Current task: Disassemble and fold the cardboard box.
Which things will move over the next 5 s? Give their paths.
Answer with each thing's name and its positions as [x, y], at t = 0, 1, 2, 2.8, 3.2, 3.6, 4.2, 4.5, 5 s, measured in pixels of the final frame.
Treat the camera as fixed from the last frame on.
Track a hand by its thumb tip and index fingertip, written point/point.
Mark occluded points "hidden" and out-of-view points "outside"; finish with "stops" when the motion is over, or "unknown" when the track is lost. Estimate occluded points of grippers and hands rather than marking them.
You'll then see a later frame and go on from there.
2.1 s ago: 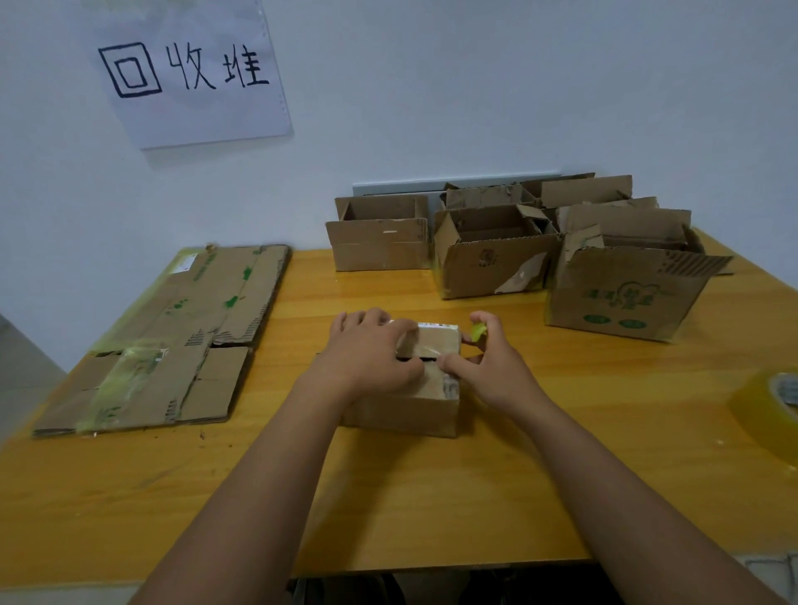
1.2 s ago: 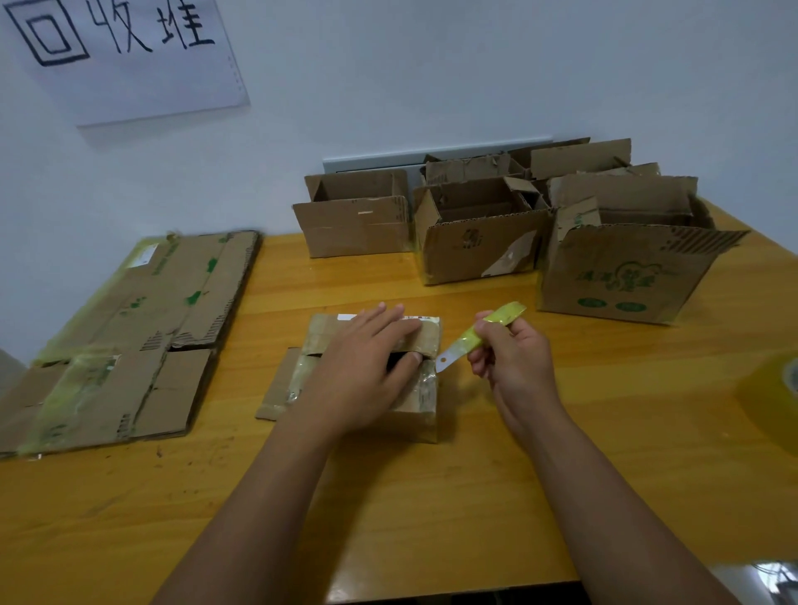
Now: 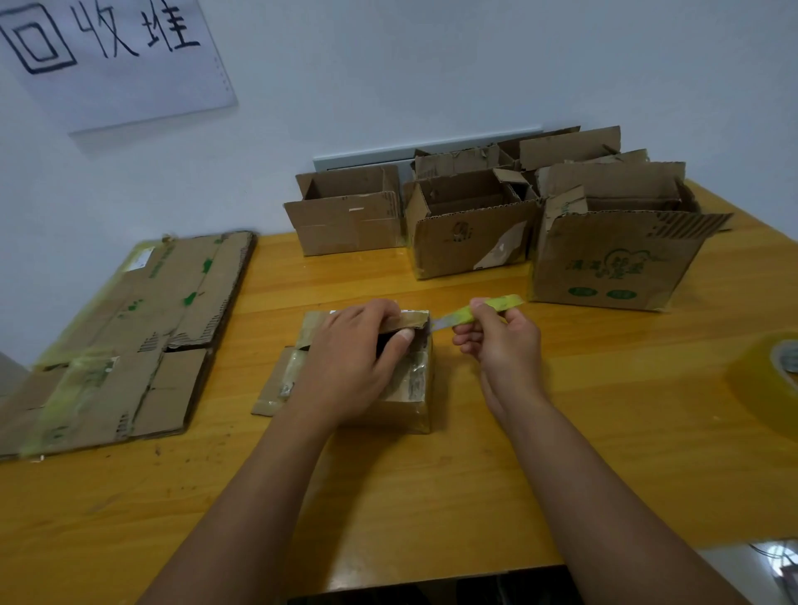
small cardboard box with white shipping label: [364, 369] [361, 365] [360, 365] [361, 364] [360, 366] [359, 368] [385, 353] [362, 396] [359, 394]
yellow utility knife: [478, 312] [490, 340] [483, 345] [466, 378] [465, 403] [487, 406] [442, 301] [432, 364] [446, 351]
left hand: [407, 332]/[402, 316] [423, 368]/[403, 341] [443, 405]/[410, 336] [421, 392]/[408, 332] [418, 390]/[408, 332] [418, 391]/[410, 329] [378, 393]/[393, 344] [383, 373]/[344, 318] [343, 368]/[370, 317]
right hand: [479, 299]/[476, 311] [484, 331]/[478, 322] [479, 340]/[469, 334] [461, 380]/[460, 367] [464, 408]/[461, 394] [504, 407]/[496, 389] [411, 327]/[432, 279] [402, 376]/[426, 332] [403, 376]/[436, 319]

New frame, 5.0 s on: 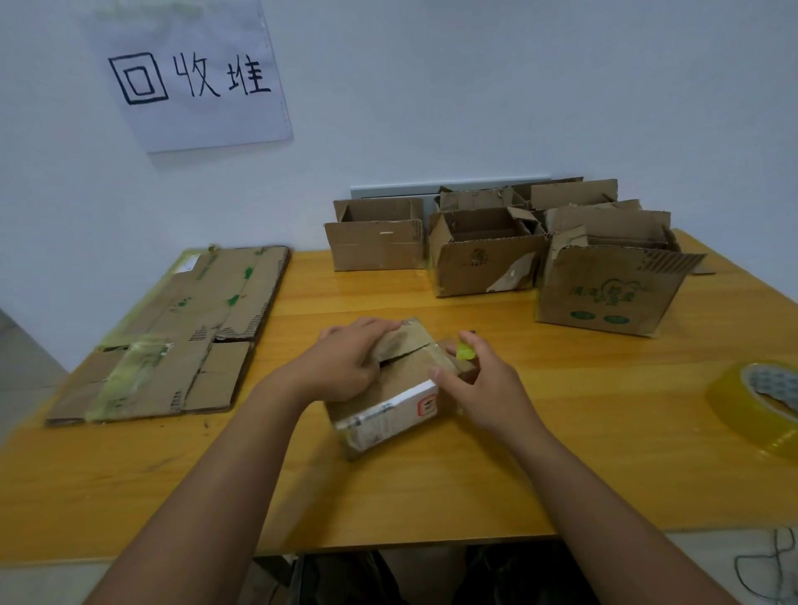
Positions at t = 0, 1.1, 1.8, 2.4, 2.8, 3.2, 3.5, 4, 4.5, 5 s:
small cardboard box with white shipping label: [389, 384] [360, 383] stops
yellow utility knife: [465, 352] [454, 356] [470, 384] [456, 383] [478, 369] [453, 358] [450, 365] [440, 343] [438, 341] [446, 327]
left hand: [376, 361]/[401, 320] [389, 359]/[400, 332] [388, 347]/[401, 338] [387, 346]/[388, 339] [386, 349]/[388, 341] [394, 357]/[393, 352] [400, 348]/[399, 345] [402, 345]/[403, 329] [407, 349]/[417, 320] [405, 346]/[417, 319]
right hand: [429, 369]/[457, 326] [460, 344]/[454, 336] [466, 368]/[468, 377] [454, 367]/[459, 377] [478, 361]/[478, 366] [461, 344]/[455, 357] [458, 354]/[453, 365] [440, 326]/[437, 333] [439, 324]/[434, 330] [447, 311]/[442, 317]

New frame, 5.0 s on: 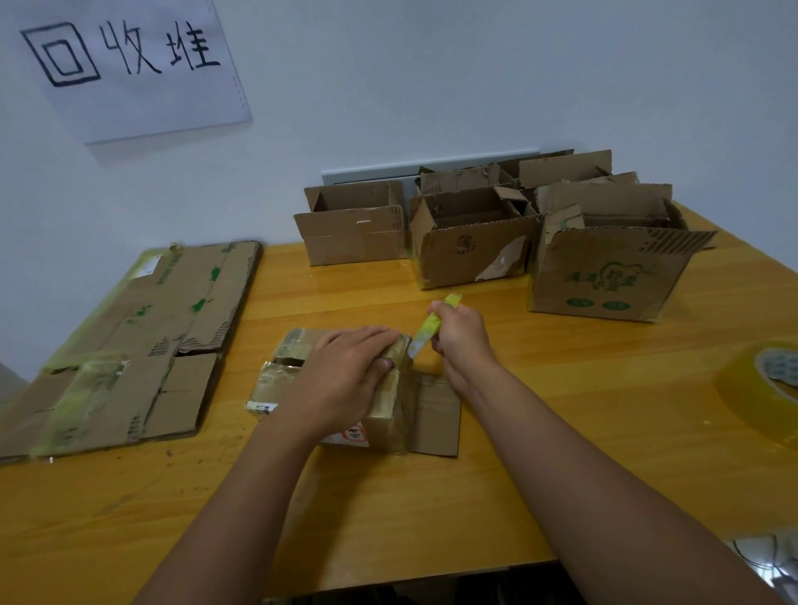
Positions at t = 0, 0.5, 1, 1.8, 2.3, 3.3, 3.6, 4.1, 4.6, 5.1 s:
small cardboard box with white shipping label: [339, 390] [340, 391] [337, 390] [338, 388] [338, 386] [341, 375] stops
yellow utility knife: [433, 324] [446, 357] [445, 380] [457, 330] [458, 335] [445, 367] [443, 377] [440, 382] [446, 388] [444, 398]
left hand: [388, 352]/[399, 321] [379, 357]/[394, 325] [379, 350]/[397, 329] [367, 336]/[363, 314] [385, 350]/[386, 313] [406, 416]/[389, 359] [397, 425]/[390, 358] stops
right hand: [433, 307]/[428, 314] [450, 336]/[450, 350] [442, 359]/[449, 375] [469, 313]/[460, 331] [470, 326]/[448, 325] [440, 362]/[435, 348] [440, 376]/[433, 365] [436, 380]/[429, 368] [440, 383]/[436, 371] [437, 397]/[434, 386]

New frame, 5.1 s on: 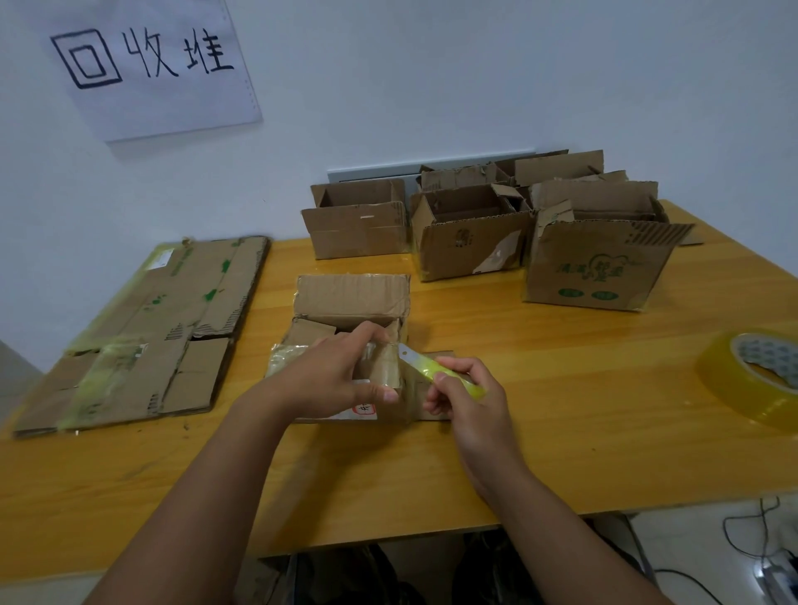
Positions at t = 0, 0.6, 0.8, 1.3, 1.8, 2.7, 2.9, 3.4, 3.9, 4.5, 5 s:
small cardboard box with white shipping label: [348, 348] [350, 347] [346, 349] [343, 350] [347, 356] [344, 331] [337, 332] [332, 339] [345, 354] [352, 347] [337, 321]
yellow utility knife: [440, 372] [457, 393] [465, 362] [414, 346] [414, 355] [481, 370] [494, 373] stops
left hand: [401, 396]/[389, 340] [399, 390]/[389, 322] [398, 391]/[385, 324] [392, 411]/[371, 366] [352, 397]/[345, 371] [369, 387]/[338, 360] [368, 391]/[315, 350] [331, 354]/[240, 317] [299, 364]/[261, 318] [278, 404]/[284, 342] [265, 322]/[267, 309]
right hand: [434, 374]/[431, 364] [454, 391]/[448, 384] [460, 357]/[456, 338] [397, 355]/[397, 334] [390, 363]/[398, 332] [466, 365]/[483, 331] [378, 340]/[414, 302] [355, 345]/[397, 275] [394, 340]/[389, 300] [400, 304]/[407, 299] [393, 323]/[401, 302]

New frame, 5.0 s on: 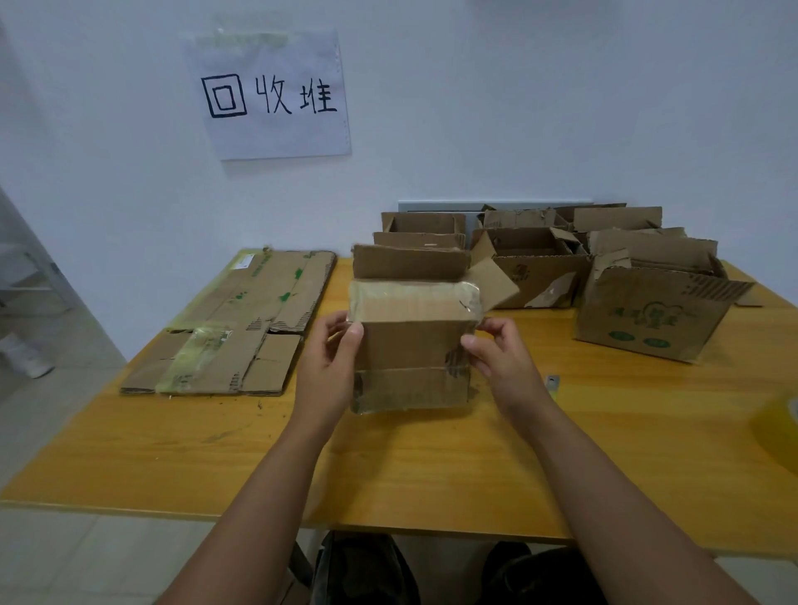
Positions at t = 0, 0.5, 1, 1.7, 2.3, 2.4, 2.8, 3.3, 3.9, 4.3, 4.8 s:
small cardboard box with white shipping label: [414, 328] [428, 338] [418, 335] [414, 350] [400, 389] [400, 389] [399, 390] [402, 390] [396, 395] [404, 388] [310, 277]
left hand: [357, 320]/[361, 309] [378, 350]/[372, 362] [393, 343]/[334, 289] [365, 370]/[373, 357] [401, 394]/[385, 367] [403, 396]/[392, 366] [404, 379]/[392, 356] [412, 385]/[395, 357] [419, 396]/[394, 361] [421, 387]/[382, 339] [298, 338]/[251, 293]
right hand: [461, 337]/[468, 320] [464, 330]/[478, 321] [444, 352]/[462, 320] [488, 363]/[487, 363] [447, 394]/[468, 372] [438, 386]/[454, 354] [414, 381]/[414, 353] [418, 370]/[419, 343] [418, 377]/[457, 360] [446, 364]/[446, 364] [365, 291]/[369, 287]

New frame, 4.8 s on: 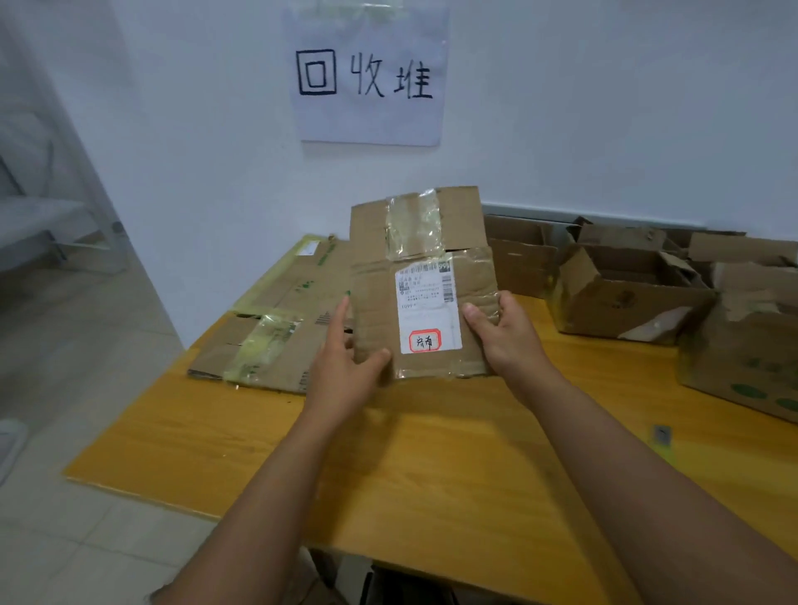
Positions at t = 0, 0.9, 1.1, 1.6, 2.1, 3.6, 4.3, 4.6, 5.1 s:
small cardboard box with white shipping label: [421, 284] [337, 273] stops
plain brown cardboard box with small white mark: [519, 256] [519, 256] [519, 256] [519, 256] [519, 256] [488, 298] [543, 374] [554, 392] [571, 360]
left hand: [386, 346]/[341, 290] [293, 290]/[301, 286] [319, 293]/[311, 282] [350, 305]/[338, 286] [450, 293]/[442, 262] [459, 297]/[450, 273] [521, 391]/[481, 318] [529, 412]/[520, 369] [552, 406]/[529, 318]
right hand: [465, 304]/[470, 300] [354, 294]/[359, 284] [356, 295]/[358, 288] [364, 297]/[364, 283] [486, 330]/[494, 310] [517, 330]/[544, 304] [604, 392]/[605, 361] [603, 426]/[624, 384] [606, 374]/[612, 291]

